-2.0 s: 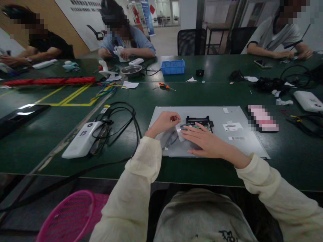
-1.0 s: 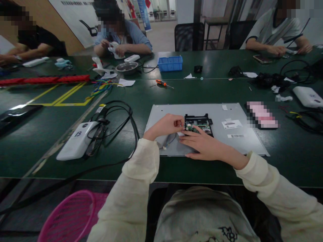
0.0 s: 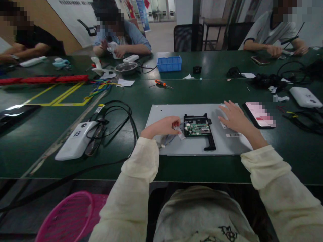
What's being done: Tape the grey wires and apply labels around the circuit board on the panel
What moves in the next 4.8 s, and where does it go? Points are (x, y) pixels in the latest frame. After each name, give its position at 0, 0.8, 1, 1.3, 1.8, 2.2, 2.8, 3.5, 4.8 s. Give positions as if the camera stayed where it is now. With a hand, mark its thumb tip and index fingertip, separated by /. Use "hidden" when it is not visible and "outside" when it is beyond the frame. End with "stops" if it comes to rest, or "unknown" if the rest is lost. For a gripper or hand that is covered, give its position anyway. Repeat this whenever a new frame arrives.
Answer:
long white tape strip: (181, 135) (173, 123) stops
small white tape piece: (223, 108) (223, 109) (222, 107) (223, 107) (203, 112) hidden hidden hidden (199, 115)
small white tape piece: (235, 119) (235, 119) (235, 119) (235, 119) (235, 119) (235, 119) (235, 119) (235, 119) (227, 121)
left hand: (180, 133)/(179, 128) (188, 121)/(186, 118) (198, 131)/(201, 121) (199, 135)/(203, 122) (199, 136)/(202, 125) stops
right hand: (220, 118)/(220, 107) (223, 113)/(221, 108) (225, 110)/(223, 110) (225, 107)/(223, 107) (206, 114)/(201, 113) (201, 116)/(197, 116) (201, 115)/(197, 115) (203, 119)/(198, 118) (229, 125)/(224, 120)

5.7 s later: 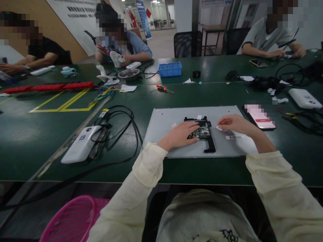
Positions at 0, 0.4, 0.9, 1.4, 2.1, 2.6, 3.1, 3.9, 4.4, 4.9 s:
small white tape piece: (219, 128) (214, 133) (212, 133) stops
left hand: (199, 140)/(202, 127) (199, 140)/(202, 128) (199, 140)/(201, 128) (199, 140)/(201, 128) (199, 140)/(202, 127) (175, 111)/(172, 120) (160, 109)/(154, 120) (165, 112)/(157, 121) (169, 115)/(160, 122) (170, 115)/(161, 123)
right hand: (220, 128)/(218, 127) (214, 134)/(213, 132) (212, 134)/(211, 132) (211, 133)/(210, 133) (211, 128)/(210, 129) (218, 115)/(215, 118) unknown

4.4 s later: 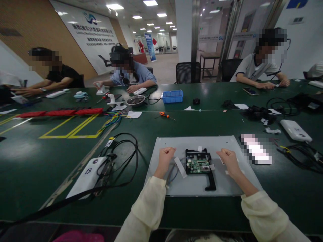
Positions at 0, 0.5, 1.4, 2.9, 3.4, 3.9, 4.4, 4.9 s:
long white tape strip: (181, 167) (181, 167) (181, 167) (184, 166) (172, 159) (177, 159) (183, 170) (183, 170)
small white tape piece: (212, 167) (212, 167) (215, 167) (232, 150) (230, 151) (230, 153) (236, 154) (236, 154)
left hand: (176, 149)/(168, 156) (177, 149)/(169, 157) (183, 150)/(176, 158) (182, 155)/(183, 155) (169, 149)/(169, 149) (178, 153)/(177, 152) (183, 159)/(183, 160) (183, 160)/(183, 160)
right hand: (217, 152)/(227, 159) (214, 155)/(221, 160) (215, 167)/(214, 166) (232, 151)/(227, 148) (229, 152)/(225, 150) (225, 153)/(221, 151) (210, 155)/(206, 148) (206, 151)/(203, 151)

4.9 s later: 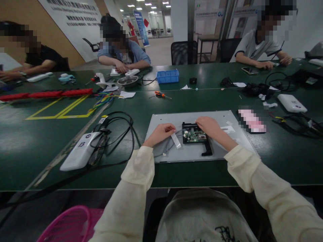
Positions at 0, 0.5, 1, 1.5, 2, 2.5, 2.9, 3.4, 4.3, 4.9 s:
long white tape strip: (176, 141) (177, 140) (161, 122) (144, 128) (149, 125) stops
small white tape piece: (197, 122) (207, 118) (221, 109) (226, 114) stops
left hand: (176, 131)/(176, 132) (175, 132)/(176, 132) (154, 119)/(155, 118) (164, 122)/(162, 113) (194, 142)/(194, 122) (194, 137)/(196, 125) (193, 135)/(195, 125) (194, 136)/(196, 125) (190, 142)/(187, 120) (179, 119)/(185, 116)
right hand: (199, 123)/(197, 125) (210, 119)/(206, 119) (224, 113)/(220, 110) (212, 121)/(210, 114) (199, 140)/(194, 122) (198, 140)/(194, 125) (197, 140)/(193, 125) (198, 140)/(194, 125) (198, 139)/(196, 120) (203, 130)/(197, 120)

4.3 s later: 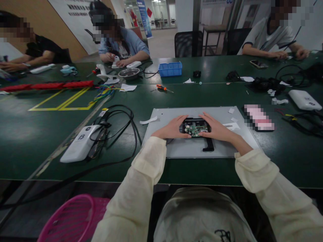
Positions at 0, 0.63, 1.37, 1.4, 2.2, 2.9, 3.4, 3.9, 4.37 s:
small white tape piece: (232, 111) (232, 111) hidden hidden hidden (228, 112) (226, 109) (201, 113) (196, 118)
left hand: (191, 138)/(189, 115) (180, 114)/(187, 111) (162, 103)/(178, 109) (162, 103)/(178, 109) (161, 104)/(177, 110) (175, 112)/(177, 112) (180, 113)/(182, 115) (194, 128)/(197, 124) (195, 129)/(199, 126)
right hand: (200, 135)/(199, 115) (206, 126)/(199, 116) (228, 104)/(210, 105) (229, 105)/(210, 105) (228, 105)/(211, 103) (229, 114)/(229, 112) (229, 110)/(226, 109) (205, 116)/(201, 115) (200, 122)/(195, 121)

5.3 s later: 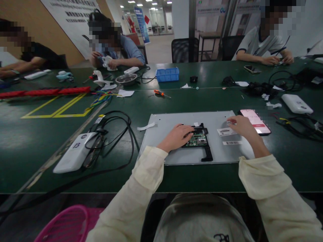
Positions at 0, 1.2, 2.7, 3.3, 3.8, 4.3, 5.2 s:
long white tape strip: (146, 126) (146, 126) (146, 126) (154, 127) (153, 126) (149, 127) (168, 148)
small white tape piece: (230, 123) (212, 138) (210, 141) stops
left hand: (193, 135)/(198, 132) (193, 135)/(198, 132) (207, 148)/(209, 144) (156, 129)/(156, 122) (151, 128)/(149, 130) (146, 128)/(149, 131) (170, 154)/(176, 149)
right hand: (230, 124)/(227, 121) (215, 137)/(212, 136) (211, 141)/(209, 140) (211, 135)/(208, 136) (211, 133)/(208, 135) (210, 134)/(208, 136) (194, 160)/(183, 150)

